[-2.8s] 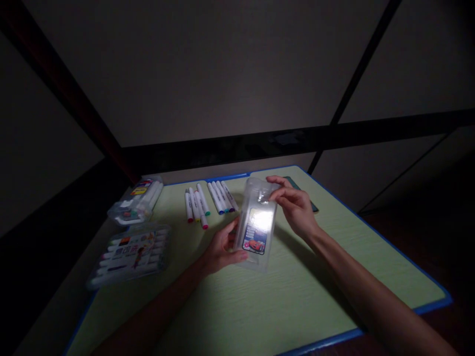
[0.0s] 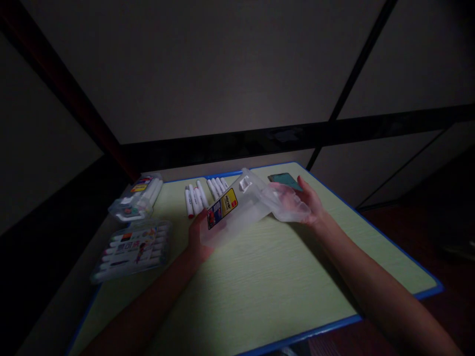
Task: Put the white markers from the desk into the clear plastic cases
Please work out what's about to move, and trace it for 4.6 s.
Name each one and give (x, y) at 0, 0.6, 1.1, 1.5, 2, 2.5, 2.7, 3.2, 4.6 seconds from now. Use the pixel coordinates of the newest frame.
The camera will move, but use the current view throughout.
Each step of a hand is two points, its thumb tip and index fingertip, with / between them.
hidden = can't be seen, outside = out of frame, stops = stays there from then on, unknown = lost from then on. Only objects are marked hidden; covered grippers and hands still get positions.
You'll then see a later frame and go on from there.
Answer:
clear plastic marker case with hinged lid: (239, 209) (245, 224) (247, 230) (244, 209) (265, 183) (258, 190) (256, 190) (253, 191) (250, 188)
left hand: (208, 208)/(219, 207) (217, 213)/(228, 216) unknown
right hand: (297, 175)/(271, 187) (291, 212)/(269, 220) (282, 228)/(268, 233) (276, 216)/(263, 217) (273, 194)/(268, 191) (267, 200)/(264, 198) (266, 200)/(263, 199) (262, 200)/(261, 195) (260, 199)/(259, 189)

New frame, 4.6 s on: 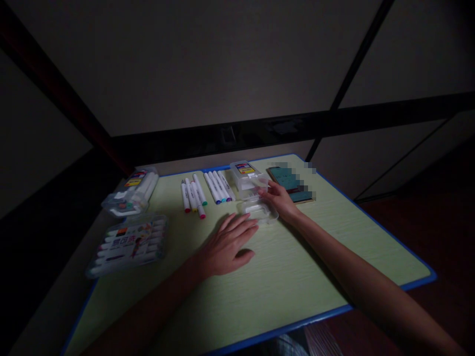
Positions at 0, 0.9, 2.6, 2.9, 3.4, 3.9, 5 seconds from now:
white marker with red end: (186, 196) (186, 196) (186, 196) (184, 197) (184, 198) (183, 191) (240, 182)
left hand: (254, 256)/(266, 230) (233, 233)/(243, 239) (187, 197)/(186, 202) (188, 198)/(185, 203) (189, 198)/(184, 205) (185, 190)/(182, 198) (244, 180)/(244, 183)
right hand: (257, 192)/(257, 182) (284, 189)/(274, 189) (246, 248)/(249, 251) (243, 250)/(248, 252) (238, 252)/(247, 252) (238, 251)/(247, 251) (241, 219)/(249, 223)

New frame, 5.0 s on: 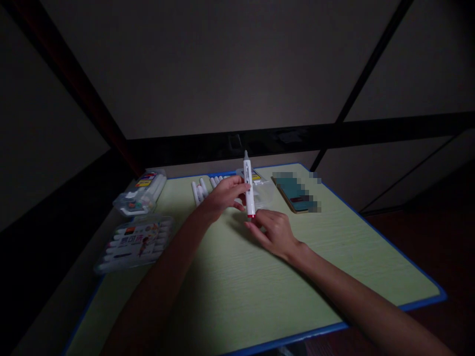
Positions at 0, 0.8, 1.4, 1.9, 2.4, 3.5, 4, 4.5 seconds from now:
white marker with red end: (249, 188) (256, 195) (263, 212) (258, 219) (256, 222) (256, 223) (258, 224) (261, 221)
left hand: (251, 186)/(251, 189) (252, 189)/(258, 190) (254, 196)/(259, 200) (257, 207)/(255, 208) (255, 212)/(251, 214) (258, 214)/(253, 217) (259, 213)/(253, 218) (264, 213)/(257, 218)
right hand: (247, 224)/(254, 229) (261, 215)/(262, 200) (260, 221)/(258, 210) (256, 229)/(250, 216) (254, 233)/(245, 216) (254, 235)/(247, 225) (253, 234)/(248, 224) (253, 228)/(256, 225)

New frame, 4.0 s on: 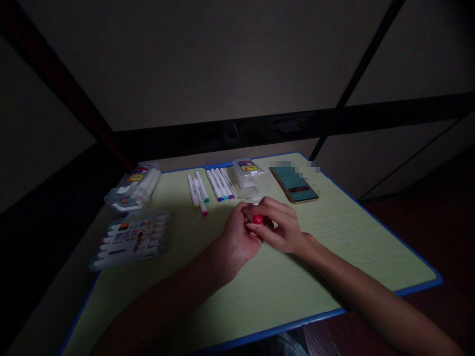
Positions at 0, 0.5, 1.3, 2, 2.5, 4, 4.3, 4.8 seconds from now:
white marker with red end: (254, 216) (257, 212) (257, 213) (258, 217) (251, 205) (271, 193) (272, 184) (276, 192)
left hand: (255, 205)/(249, 210) (260, 205)/(253, 210) (258, 204)/(252, 210) (257, 203)/(253, 209) (258, 192)/(259, 199) (266, 192)/(270, 210) (259, 192)/(259, 195) (255, 191)/(255, 192)
right hand: (249, 226)/(243, 217) (248, 220)/(252, 218) (247, 223)/(255, 221) (248, 229)/(252, 224) (277, 221)/(266, 203) (285, 170)/(281, 170) (296, 178)/(292, 172) (288, 203)/(287, 191)

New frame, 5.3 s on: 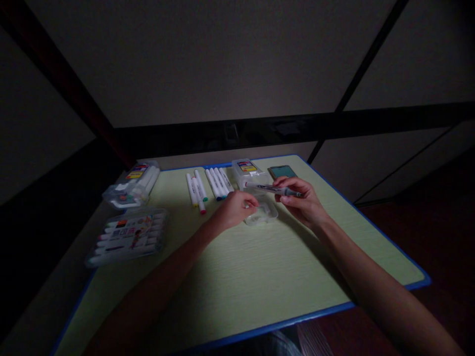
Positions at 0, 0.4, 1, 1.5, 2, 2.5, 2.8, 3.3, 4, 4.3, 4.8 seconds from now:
white marker with red end: (274, 190) (260, 194) (252, 194) (250, 194) (250, 192) (247, 190) hidden hidden hidden hidden hidden
left hand: (256, 211)/(259, 210) (250, 220)/(253, 217) (246, 226)/(253, 219) (244, 225)/(252, 219) (243, 224)/(251, 217) (244, 224)/(251, 217) (243, 224)/(251, 217) (244, 224)/(251, 218) (206, 190)/(210, 189) (189, 186)/(189, 186) unknown
right hand: (280, 200)/(282, 189) (263, 207)/(264, 196) (258, 210)/(252, 194) (257, 207)/(249, 193) (258, 204)/(253, 192) (258, 203)/(254, 193) (259, 204)/(256, 192) (258, 202)/(257, 194) (249, 239)/(261, 243) (245, 247)/(256, 248) (244, 247)/(256, 248)

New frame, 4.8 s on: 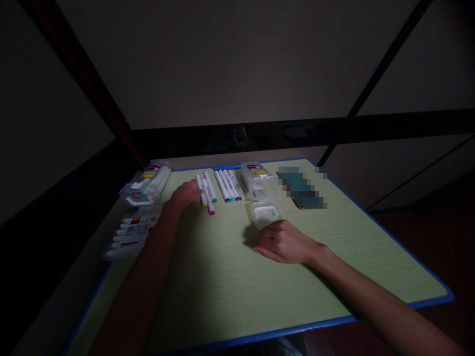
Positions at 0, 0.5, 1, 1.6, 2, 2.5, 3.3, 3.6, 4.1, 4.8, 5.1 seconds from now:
white marker with yellow end: (202, 192) (195, 193) (193, 193) (189, 183) (198, 177) (251, 183) (270, 202) stops
right hand: (253, 248)/(264, 250) (253, 249)/(261, 251) (253, 250)/(260, 251) (253, 250)/(260, 251) (253, 248)/(261, 250) (258, 224)/(272, 237) (287, 191)/(283, 195) (287, 189)/(285, 198) (287, 190)/(285, 198) (287, 190)/(286, 198) (286, 194)/(286, 197)

